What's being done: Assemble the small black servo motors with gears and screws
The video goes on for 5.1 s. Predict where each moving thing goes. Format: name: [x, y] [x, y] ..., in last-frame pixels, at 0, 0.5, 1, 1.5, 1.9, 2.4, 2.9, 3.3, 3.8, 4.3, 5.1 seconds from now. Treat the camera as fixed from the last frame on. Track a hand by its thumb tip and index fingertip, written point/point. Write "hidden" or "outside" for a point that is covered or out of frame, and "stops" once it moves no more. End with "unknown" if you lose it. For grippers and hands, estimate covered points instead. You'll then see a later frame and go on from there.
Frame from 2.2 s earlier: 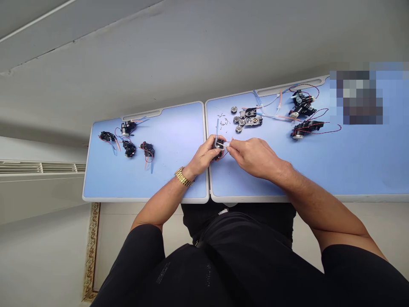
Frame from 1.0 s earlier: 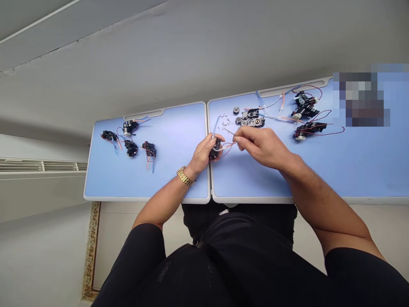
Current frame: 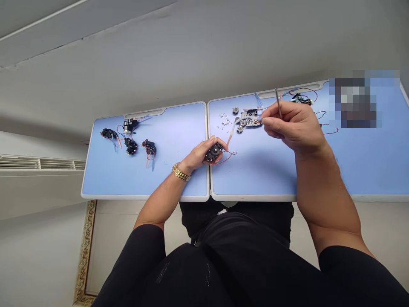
black servo motor with wires: [213, 153] [214, 152] [215, 151] [216, 148] [219, 151] [270, 151] [314, 145] [310, 136] [310, 141] stops
black servo motor with ribbon strips: [150, 148] [150, 148] [150, 148] [150, 148] [150, 148] [150, 148] [150, 148] [150, 148] [150, 148] [150, 148] [159, 144]
small screwdriver: [279, 104] [314, 85] [297, 102] [231, 137] [232, 143] [281, 135] [343, 124] [341, 115] [283, 121] [231, 127] [226, 135]
thin ribbon strip: [254, 123] [284, 91] hidden hidden hidden hidden hidden hidden hidden hidden hidden
left hand: [216, 137]/[225, 152] [216, 138]/[225, 150] [216, 137]/[226, 148] [208, 133]/[231, 138] [209, 135]/[229, 134] [222, 142]/[233, 141] [230, 154]/[235, 146] [230, 155]/[235, 147] [231, 155]/[236, 148] [232, 151]/[233, 154] [165, 145]/[161, 135]
right hand: [259, 120]/[262, 122] [287, 94]/[295, 101] [292, 114]/[295, 117] [229, 140]/[223, 141] [224, 156]/[219, 148] [274, 155]/[278, 147] [321, 140]/[323, 140] [314, 129]/[320, 127] [313, 141]/[309, 142] [227, 135]/[224, 130] [227, 142]/[220, 139]

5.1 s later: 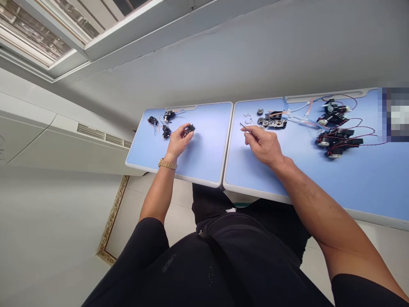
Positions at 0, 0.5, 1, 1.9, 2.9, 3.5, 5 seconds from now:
black servo motor with ribbon strips: [188, 130] [237, 140] [237, 133] [240, 131] [223, 133] [215, 125] [239, 136]
small screwdriver: [246, 129] [243, 134] [249, 126] [250, 125] [249, 126] [235, 145] [274, 118]
left hand: [192, 132]/[191, 125] [232, 141]/[241, 136] [226, 140]/[226, 141] [224, 153]/[229, 151] [230, 137]/[226, 131] [224, 121]/[225, 124] [242, 145]/[247, 133]
right hand: [246, 135]/[240, 132] [236, 146]/[233, 134] [240, 140]/[240, 133] [243, 136]/[240, 133] [237, 136]/[237, 141] [229, 158]/[230, 158] [272, 121]/[272, 117]

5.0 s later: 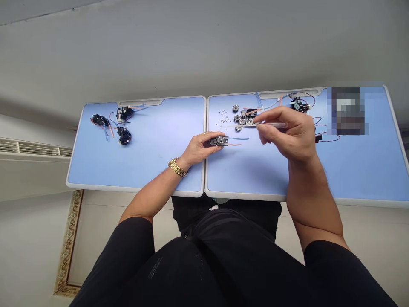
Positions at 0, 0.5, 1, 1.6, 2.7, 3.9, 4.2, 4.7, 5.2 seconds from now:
small screwdriver: [257, 125] [246, 134] [243, 134] [240, 141] [238, 145] [234, 138] stops
right hand: [255, 128]/[255, 124] [251, 134]/[246, 134] [249, 135]/[243, 135] [246, 141]/[240, 145] [241, 146]/[251, 151] [229, 138]/[235, 137] [233, 139]/[229, 133] [235, 136]/[236, 136] [234, 140]/[227, 135]

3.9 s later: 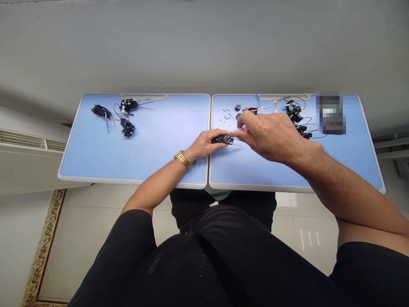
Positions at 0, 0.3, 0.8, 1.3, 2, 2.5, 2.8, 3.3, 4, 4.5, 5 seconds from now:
right hand: [237, 130]/[241, 130] [241, 130]/[235, 126] [242, 127]/[242, 129] [242, 130]/[234, 127] [243, 129]/[235, 128] [241, 129]/[238, 123] [240, 133]/[235, 124] [242, 126]/[241, 129] [242, 128]/[240, 125] [244, 128]/[237, 128] [246, 131]/[235, 124]

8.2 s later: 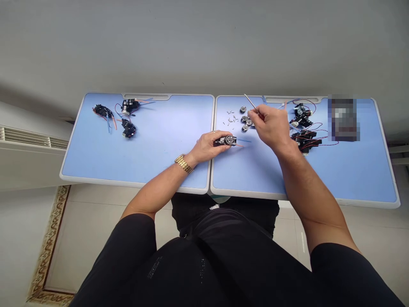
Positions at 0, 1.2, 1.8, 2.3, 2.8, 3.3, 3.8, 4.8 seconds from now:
small screwdriver: [252, 105] [246, 125] [241, 127] [238, 129] [240, 134] [239, 138] [236, 137] [230, 144]
left hand: [228, 147]/[233, 137] [229, 147]/[230, 135] [228, 147]/[228, 135] [228, 143]/[227, 133] [228, 142]/[229, 131] [231, 145]/[231, 134] [230, 142]/[229, 132] [226, 142]/[226, 133]
right hand: [250, 113]/[250, 123] [241, 129]/[246, 138] [247, 131]/[242, 133] [244, 134]/[236, 135] [245, 137]/[238, 141] [245, 140]/[243, 147] [241, 139]/[238, 144] [234, 146]/[230, 148]

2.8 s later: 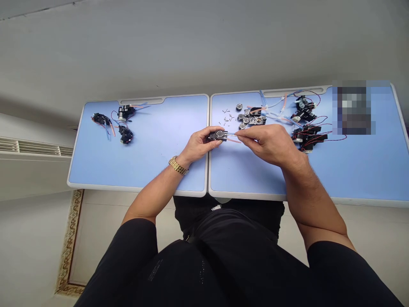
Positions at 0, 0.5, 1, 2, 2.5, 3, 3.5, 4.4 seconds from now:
small screwdriver: [235, 135] [235, 138] [232, 137] [227, 144] [223, 147] stops
left hand: [223, 144]/[224, 131] [226, 146]/[227, 134] [225, 144]/[224, 133] [223, 142]/[222, 133] [222, 141]/[220, 131] [222, 141]/[219, 130] [218, 138]/[218, 126] [220, 141]/[221, 128]
right hand: [240, 137]/[235, 141] [240, 141]/[240, 147] [236, 140]/[234, 144] [230, 147]/[227, 148] [226, 151]/[221, 157] [215, 148]/[216, 155] [216, 149]/[212, 156] [215, 144]/[216, 151]

